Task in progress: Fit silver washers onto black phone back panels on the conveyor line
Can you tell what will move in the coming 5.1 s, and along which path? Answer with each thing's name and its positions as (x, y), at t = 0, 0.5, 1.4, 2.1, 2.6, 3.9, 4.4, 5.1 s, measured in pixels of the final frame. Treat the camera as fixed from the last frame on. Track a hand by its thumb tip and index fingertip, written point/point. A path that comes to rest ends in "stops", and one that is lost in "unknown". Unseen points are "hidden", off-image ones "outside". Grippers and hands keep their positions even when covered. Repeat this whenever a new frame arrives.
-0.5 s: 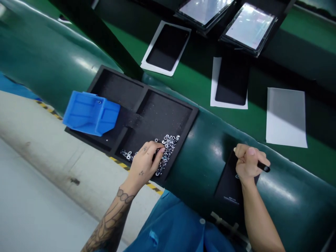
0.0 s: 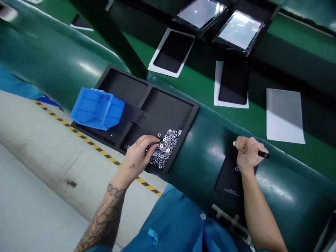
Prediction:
black pen tool with cream tip: (252, 150) (251, 151) (273, 219) (321, 201) hidden (269, 177) (293, 171) (294, 171)
black back panel with logo: (235, 173) (235, 173) (235, 173) (298, 163) hidden outside stops
black back panel with logo: (234, 82) (234, 82) (234, 82) (234, 82) (234, 82) (238, 181) (235, 176) (234, 174)
left hand: (158, 144)/(159, 142) (154, 146)/(153, 144) (227, 182)/(226, 183) (228, 174)/(230, 177) (215, 184)/(218, 193) (221, 163)/(218, 163) (234, 146)/(233, 143) (233, 147)/(236, 137)
right hand: (249, 139)/(247, 155) (248, 139)/(246, 154) (267, 196)/(260, 183) (318, 179)/(318, 172) unknown

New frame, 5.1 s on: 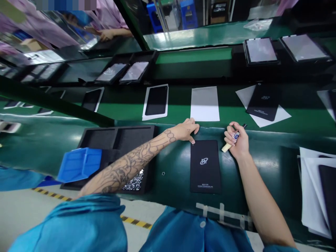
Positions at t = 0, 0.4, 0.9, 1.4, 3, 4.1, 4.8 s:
black pen tool with cream tip: (234, 138) (223, 140) (189, 136) (190, 140) hidden (241, 118) (200, 107)
black back panel with logo: (205, 166) (205, 168) (202, 167) (202, 167) (202, 167) (229, 100) (232, 101)
left hand: (196, 143)/(194, 135) (195, 143)/(197, 132) (164, 171)/(164, 167) (167, 171)/(165, 174) (197, 194)/(197, 198) (178, 181)/(182, 182) (177, 178)/(181, 178)
right hand: (234, 124)/(232, 126) (221, 126)/(227, 142) (179, 130)/(193, 143) (182, 134)/(191, 145) unknown

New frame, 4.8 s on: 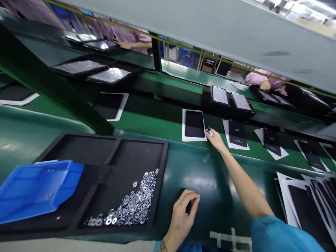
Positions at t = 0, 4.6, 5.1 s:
left hand: (196, 200)/(200, 200) (197, 160)/(197, 155) (196, 158)/(201, 157)

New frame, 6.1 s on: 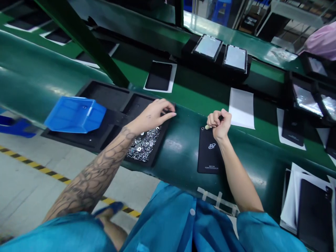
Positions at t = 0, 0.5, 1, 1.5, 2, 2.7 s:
black pen tool with cream tip: (215, 122) (208, 122) (207, 121) (208, 122) (206, 122) (210, 118)
left hand: (176, 115)/(174, 114) (157, 132)/(159, 126) (157, 130)/(156, 133) (157, 125)/(156, 127) (148, 120)/(153, 118) (148, 126)/(159, 120)
right hand: (226, 106)/(220, 125) (211, 110)/(211, 127) (210, 113)/(211, 129) (209, 113)/(209, 128) (209, 111)/(209, 127) (217, 107)/(211, 125)

